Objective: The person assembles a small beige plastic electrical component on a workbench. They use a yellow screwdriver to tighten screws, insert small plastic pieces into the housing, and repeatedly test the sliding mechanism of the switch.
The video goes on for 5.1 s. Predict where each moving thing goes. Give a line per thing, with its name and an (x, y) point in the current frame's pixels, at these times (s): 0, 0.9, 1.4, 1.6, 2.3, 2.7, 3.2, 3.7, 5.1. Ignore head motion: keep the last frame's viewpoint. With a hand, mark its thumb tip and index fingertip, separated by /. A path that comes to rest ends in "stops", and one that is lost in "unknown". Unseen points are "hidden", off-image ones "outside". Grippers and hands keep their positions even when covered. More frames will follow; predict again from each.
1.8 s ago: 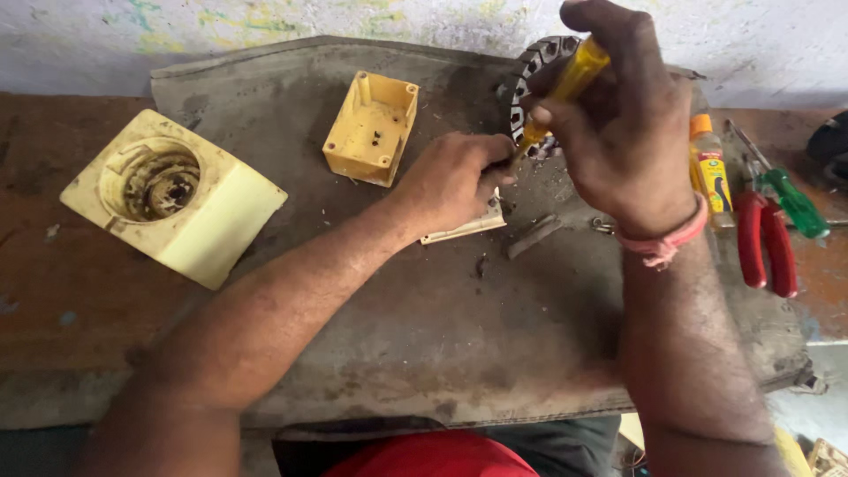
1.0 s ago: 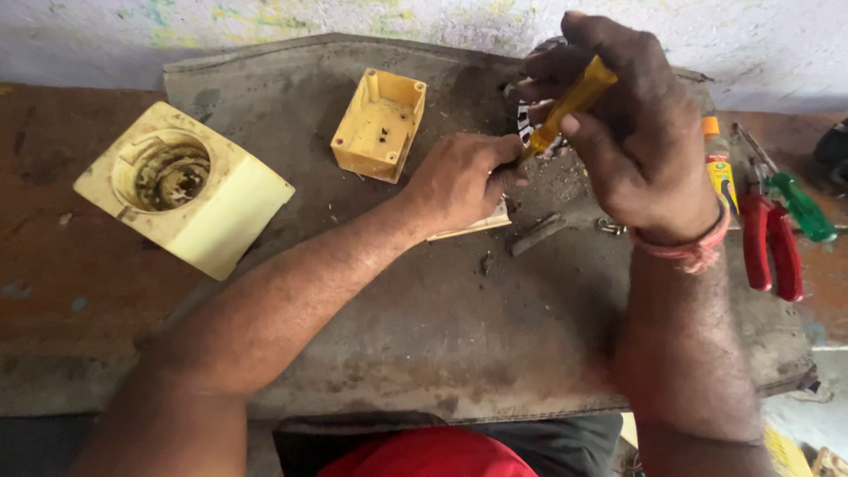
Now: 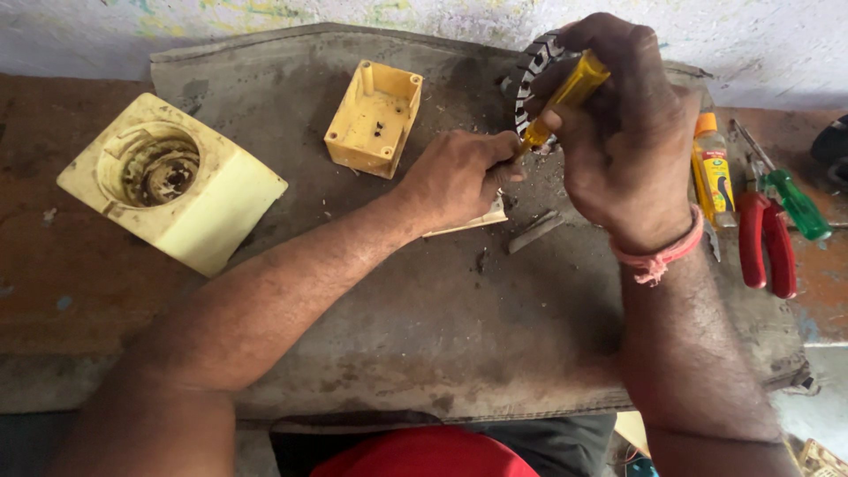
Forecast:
yellow screwdriver: (554, 109) (763, 21) (638, 88) (676, 159) (676, 159) (676, 159) (676, 159) (676, 159) (675, 111)
beige socket faceplate: (473, 215) (470, 204) (482, 187) (491, 154) (506, 152) (513, 149) (522, 159) (474, 230) (465, 224)
left hand: (524, 172)/(511, 163) (477, 227)/(452, 158) (483, 211)/(457, 174) (505, 165)/(466, 137) (522, 172)/(480, 130) (524, 168)/(488, 122) (518, 188)/(491, 79) (480, 239)/(488, 178) (505, 169)/(526, 134)
right hand: (572, 94)/(575, 44) (690, 54)/(728, 1) (638, 67)/(675, 30) (658, 70)/(627, 25) (599, 121)/(525, 67) (610, 118)/(535, 67) (621, 91)/(515, 70) (723, 76)/(710, 64) (692, 120)/(770, 28)

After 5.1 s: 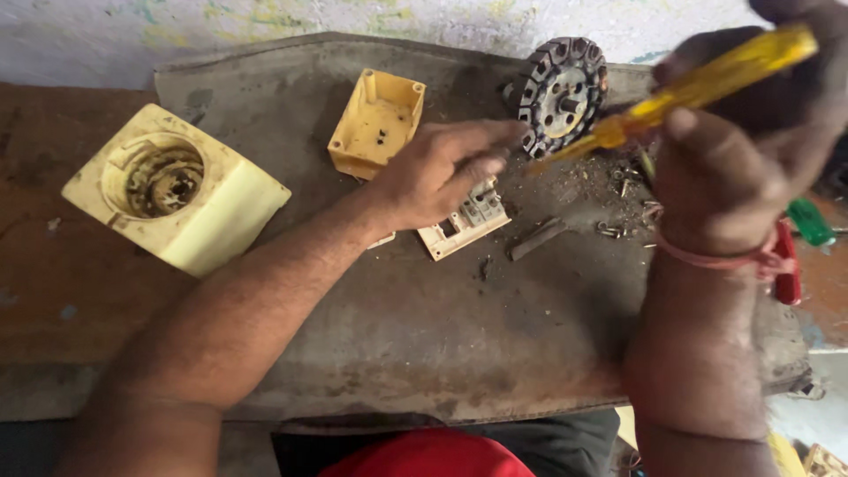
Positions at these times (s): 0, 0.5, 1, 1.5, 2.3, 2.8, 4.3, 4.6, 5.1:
yellow screwdriver: (669, 103) (556, 106) (558, 106) (560, 112) (529, 124) (532, 123) hidden (744, 17) (663, 135)
small yellow plastic box: (375, 125) (375, 125) (375, 125) (375, 125) (375, 125) (375, 125) (375, 125) (384, 119) (415, 104)
left hand: (503, 164)/(524, 128) (499, 175)/(507, 168) (497, 178)/(508, 168) (499, 179)/(509, 168) (505, 179)/(515, 160) (504, 178)/(507, 166) (503, 144)/(491, 104) (363, 97)/(335, 84) (391, 79)/(372, 64)
right hand: (686, 112)/(762, 19) (552, 129)/(627, 24) (543, 131)/(614, 38) (546, 134)/(615, 27) (535, 134)/(599, 50) (535, 111)/(540, 62) (627, 81)/(695, 12) (710, 53)/outside (664, 96)/(677, 63)

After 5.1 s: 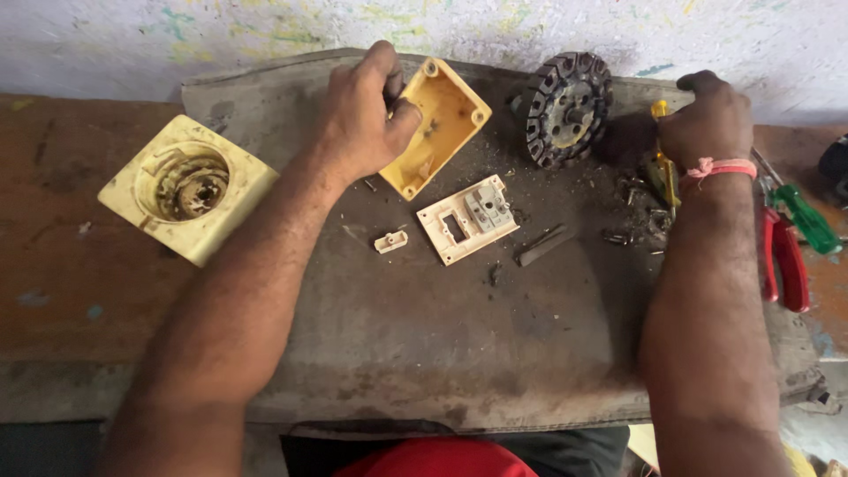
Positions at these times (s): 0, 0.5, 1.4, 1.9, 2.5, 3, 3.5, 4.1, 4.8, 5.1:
beige socket faceplate: (468, 220) (468, 220) (468, 220) (466, 226) (533, 130) (486, 158) (494, 204) (485, 212) stops
small yellow plastic box: (429, 127) (439, 92) (411, 61) (413, 120) (465, 223) (462, 244) (462, 244) (489, 222) stops
left hand: (407, 102)/(389, 89) (426, 131)/(429, 47) (403, 95)/(382, 27) (395, 85)/(370, 49) (458, 193)/(452, 184) (514, 207)/(482, 99) (510, 246)/(466, 178) (508, 252)/(463, 201) (496, 255)/(469, 191) (494, 258)/(467, 191)
right hand: (674, 116)/(686, 83) (660, 96)/(703, 71) (514, 214)/(500, 170) (491, 233)/(469, 194) (588, 152)/(556, 87) (507, 197)/(487, 110) (548, 152)/(542, 121) (522, 176)/(513, 141) (516, 194)/(506, 155) (520, 205)/(505, 179)

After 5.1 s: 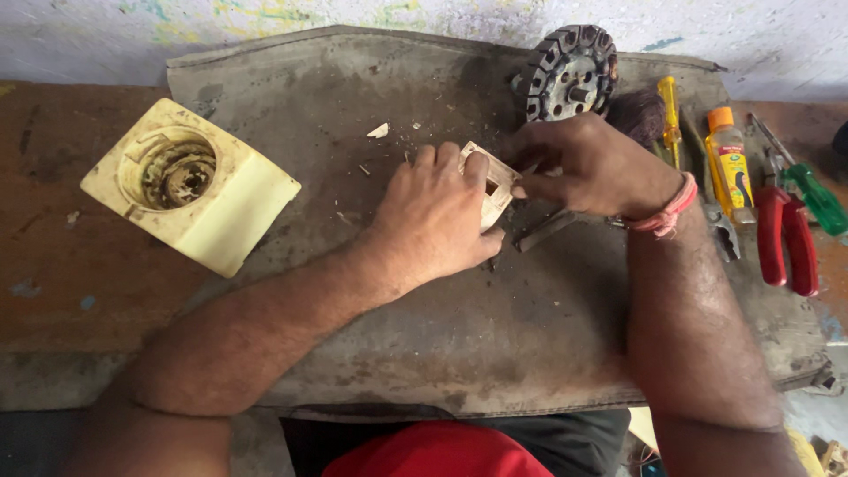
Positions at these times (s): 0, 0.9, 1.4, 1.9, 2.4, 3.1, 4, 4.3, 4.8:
beige socket faceplate: (480, 192) (495, 172) (476, 174) (480, 173) (482, 171) (480, 181) (492, 167) stops
small metal screw: (364, 170) (364, 170) (364, 170) hidden hidden (484, 143) (540, 136) (557, 180) (540, 192)
left hand: (493, 239)/(465, 168) (462, 204)/(485, 119) (337, 124)/(342, 103) (358, 151)/(362, 148) (361, 167)/(358, 158) (476, 149)/(472, 146) (481, 208)/(487, 142) (481, 214)/(491, 153) (480, 213)/(486, 151)
right hand: (520, 183)/(505, 155) (513, 212)/(511, 152) (471, 213)/(451, 133) (476, 211)/(457, 136) (478, 199)/(466, 128) (482, 150)/(489, 136) (555, 140)/(558, 135) (565, 181)/(568, 172) (551, 192)/(553, 186)

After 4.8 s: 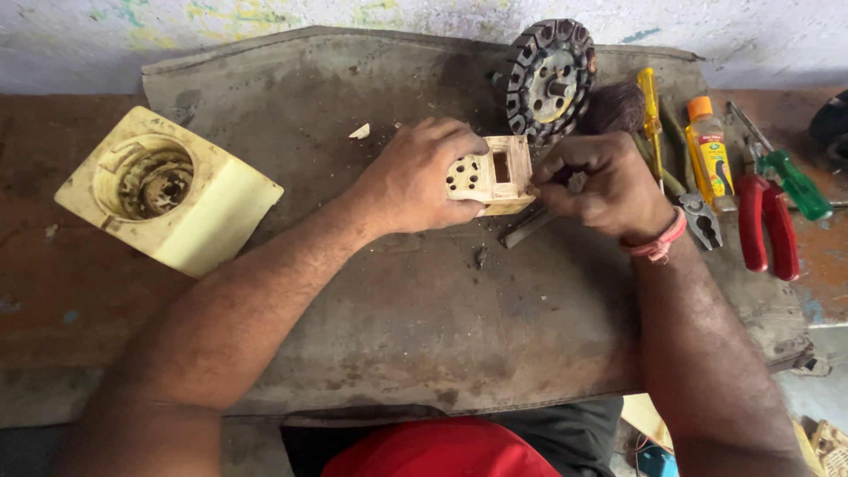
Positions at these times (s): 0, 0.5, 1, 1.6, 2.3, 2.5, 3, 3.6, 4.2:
small yellow plastic box: (488, 195) (489, 194) (488, 195) (478, 195) (478, 195) (478, 195) (478, 195) (483, 193) (468, 198)
small metal screw: (392, 160) (392, 160) (392, 160) (392, 160) (434, 164) (448, 166) (491, 171) (556, 124) (525, 142)
left hand: (472, 212)/(475, 149) (475, 212)/(479, 148) (474, 210)/(479, 150) (377, 92)/(379, 86) (377, 148)/(380, 138) (393, 150)/(387, 138) (486, 186)/(478, 161) (469, 214)/(475, 117) (444, 213)/(465, 127)
right hand: (541, 188)/(543, 182) (538, 191)/(536, 187) (537, 188)/(540, 183) (539, 192)/(538, 184) (538, 188)/(545, 184) (530, 179)/(547, 180) (500, 191)/(503, 169) (558, 127)/(564, 118) (536, 141)/(540, 135)

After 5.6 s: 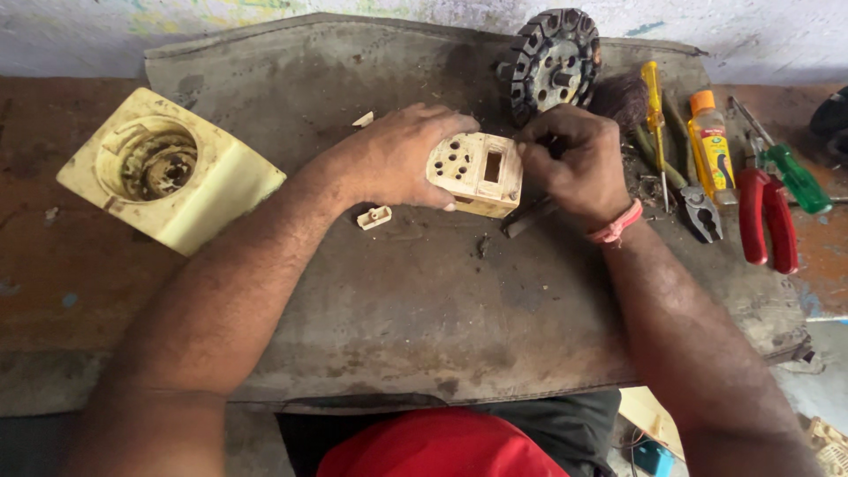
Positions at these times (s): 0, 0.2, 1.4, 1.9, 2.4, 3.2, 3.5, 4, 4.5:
beige socket faceplate: (474, 166) (473, 166) (468, 165) (468, 165) (466, 174) (478, 179) (478, 181) stops
small beige switch rocker: (374, 217) (374, 217) (374, 217) (366, 218) (472, 158) (495, 141) (500, 142) (489, 165) (486, 168)
left hand: (448, 209)/(471, 126) (448, 211)/(471, 124) (427, 206)/(440, 113) (390, 233)/(377, 198) (464, 159)/(474, 132) (488, 160)/(482, 150) (489, 158)/(491, 149) (478, 164)/(477, 149) (474, 169)/(481, 161)
right hand: (528, 146)/(525, 138) (529, 148)/(530, 141) (519, 144)/(530, 142) (516, 141)/(536, 145) (499, 167)/(516, 126) (508, 164)/(513, 133) (496, 168)/(519, 135) (498, 184)/(496, 147) (499, 187)/(496, 168)

